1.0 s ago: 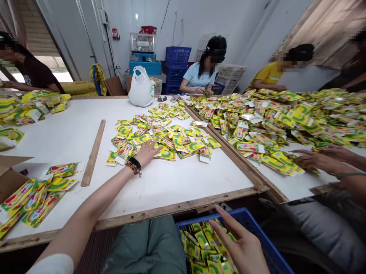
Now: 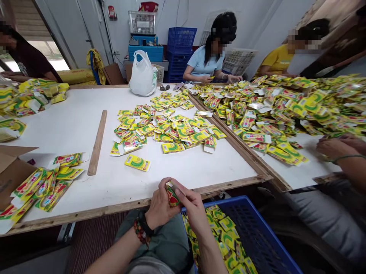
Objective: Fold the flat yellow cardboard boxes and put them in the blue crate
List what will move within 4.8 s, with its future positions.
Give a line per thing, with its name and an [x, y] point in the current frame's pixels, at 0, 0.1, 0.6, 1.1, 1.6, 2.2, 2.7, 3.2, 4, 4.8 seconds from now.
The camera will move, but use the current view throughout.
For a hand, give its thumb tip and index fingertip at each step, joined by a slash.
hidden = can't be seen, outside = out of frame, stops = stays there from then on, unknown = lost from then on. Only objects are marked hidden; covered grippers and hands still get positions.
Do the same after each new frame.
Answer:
yellow cardboard box: [137, 163] [137, 163] [137, 163] [139, 163] [155, 186] [164, 188] [163, 188] [159, 187] hidden hidden
yellow cardboard box: hidden hidden hidden hidden hidden hidden hidden hidden [117, 145] [167, 187]
left hand: [176, 203]/[170, 181] [178, 204]/[173, 182] [177, 200]/[171, 180] [135, 167]/[144, 159] [165, 189]/[163, 174] [170, 191]/[163, 176] [172, 193]/[166, 178] [164, 188]/[162, 180] [130, 151]/[126, 139] [174, 193]/[160, 174]
right hand: [173, 190]/[170, 179] [173, 190]/[170, 182] [168, 189]/[167, 178] [188, 199]/[185, 186] [164, 185]/[161, 174] [168, 183]/[165, 176] [165, 186]/[163, 177] [158, 192]/[158, 174] [197, 202]/[198, 188] [173, 184]/[163, 179]

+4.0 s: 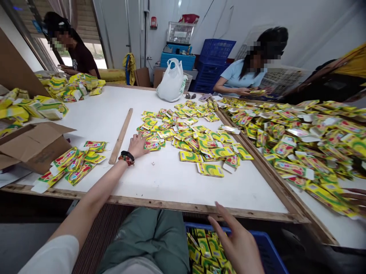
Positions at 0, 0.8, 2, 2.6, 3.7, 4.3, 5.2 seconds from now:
yellow cardboard box: [139, 142] [182, 195] hidden hidden hidden hidden hidden
yellow cardboard box: [153, 145] [153, 145] [153, 145] [176, 192] [179, 199] hidden hidden
yellow cardboard box: hidden [139, 142] [139, 142] [139, 142] [139, 142] [159, 162] [188, 204]
left hand: [149, 150]/[148, 138] [187, 203]/[176, 180] [169, 162]/[172, 153] [185, 200]/[170, 175] [187, 217]/[186, 197] [158, 166]/[153, 163] [187, 214]/[184, 192]
right hand: [211, 220]/[213, 206] [190, 194]/[179, 186] [214, 226]/[213, 217] [189, 187]/[180, 183] [179, 202]/[175, 187] [184, 199]/[184, 181] [179, 206]/[178, 194]

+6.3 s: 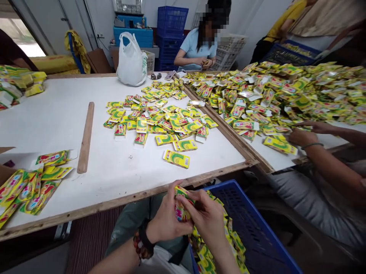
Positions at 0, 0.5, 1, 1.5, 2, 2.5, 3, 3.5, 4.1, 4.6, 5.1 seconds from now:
yellow cardboard box: [177, 159] [173, 156] [164, 179] [163, 183] [163, 182] [208, 215] hidden hidden hidden hidden hidden
yellow cardboard box: [185, 145] [185, 145] [185, 145] [185, 145] [185, 145] [185, 145] [164, 169] [167, 179] [163, 181] hidden hidden
yellow cardboard box: [166, 139] [166, 139] [166, 139] [166, 139] [166, 139] [166, 139] [166, 139] [166, 139] [166, 139] [167, 138] [167, 172]
left hand: [192, 227]/[184, 181] [164, 181]/[160, 166] [168, 186]/[156, 166] [169, 188]/[161, 174] [170, 187]/[160, 171] [175, 194]/[168, 172] [171, 178]/[155, 157] [174, 185]/[165, 168] [170, 185]/[166, 174] [170, 145]/[170, 137] [173, 178]/[162, 159]
right hand: [181, 198]/[190, 207] [169, 161]/[169, 148] [171, 173]/[164, 172] [162, 182]/[157, 171] [161, 174]/[155, 169] [190, 181]/[194, 168] [168, 167]/[159, 158] [163, 181]/[161, 171] [159, 182]/[154, 170] [194, 183]/[190, 174] [175, 166]/[171, 169]

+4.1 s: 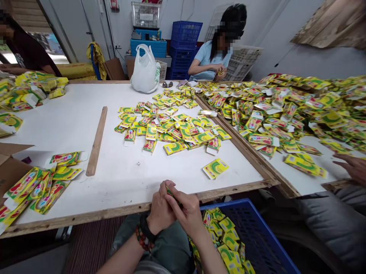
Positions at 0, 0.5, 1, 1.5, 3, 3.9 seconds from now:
yellow cardboard box: [174, 148] [177, 147] [178, 185] [175, 194] hidden hidden
yellow cardboard box: [215, 168] [215, 168] [215, 168] [215, 168] [177, 193] hidden
left hand: [178, 199]/[174, 186] [179, 154]/[180, 146] [181, 192]/[171, 169] [181, 199]/[174, 180] [181, 199]/[176, 185] [162, 149]/[160, 139]
right hand: [167, 195]/[162, 181] [204, 199]/[200, 189] [186, 179]/[180, 182] [171, 191]/[168, 181] [177, 188]/[175, 176] [208, 217]/[206, 202]

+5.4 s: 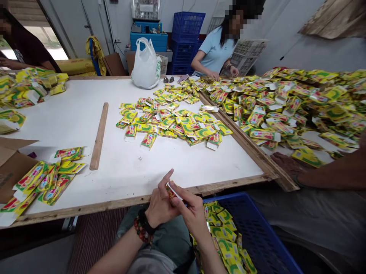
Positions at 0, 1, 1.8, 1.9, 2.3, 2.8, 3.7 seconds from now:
yellow cardboard box: [173, 193] [178, 197] [214, 218] hidden hidden hidden hidden
yellow cardboard box: [149, 139] [149, 139] [149, 139] [146, 139] [176, 173] [172, 181] [173, 188]
left hand: [179, 201]/[171, 176] [176, 196]/[179, 180] [164, 168]/[162, 157] [155, 149]/[149, 142] [167, 173]/[177, 162] [178, 186]/[164, 170] [178, 197]/[172, 175]
right hand: [172, 194]/[169, 182] [180, 187]/[181, 176] [204, 200]/[203, 193] unknown

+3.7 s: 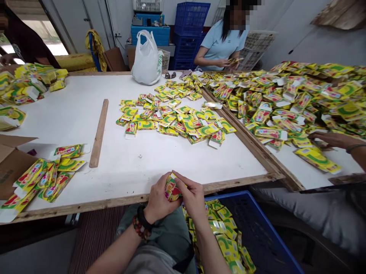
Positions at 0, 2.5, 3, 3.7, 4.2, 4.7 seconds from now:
yellow cardboard box: hidden [255, 263] [195, 241] [198, 235] [226, 123] hidden
pile of flat yellow boxes: [174, 121] [174, 121] [174, 121] [174, 121] [174, 121] [161, 138]
left hand: [179, 196]/[173, 173] [181, 185]/[177, 180] outside/[206, 225] [155, 215]/[159, 193] unknown
right hand: [174, 178]/[170, 171] [252, 265]/[252, 263] [203, 253]/[205, 262] [207, 240]/[200, 232] [226, 123]/[230, 119] [186, 128]/[186, 121]

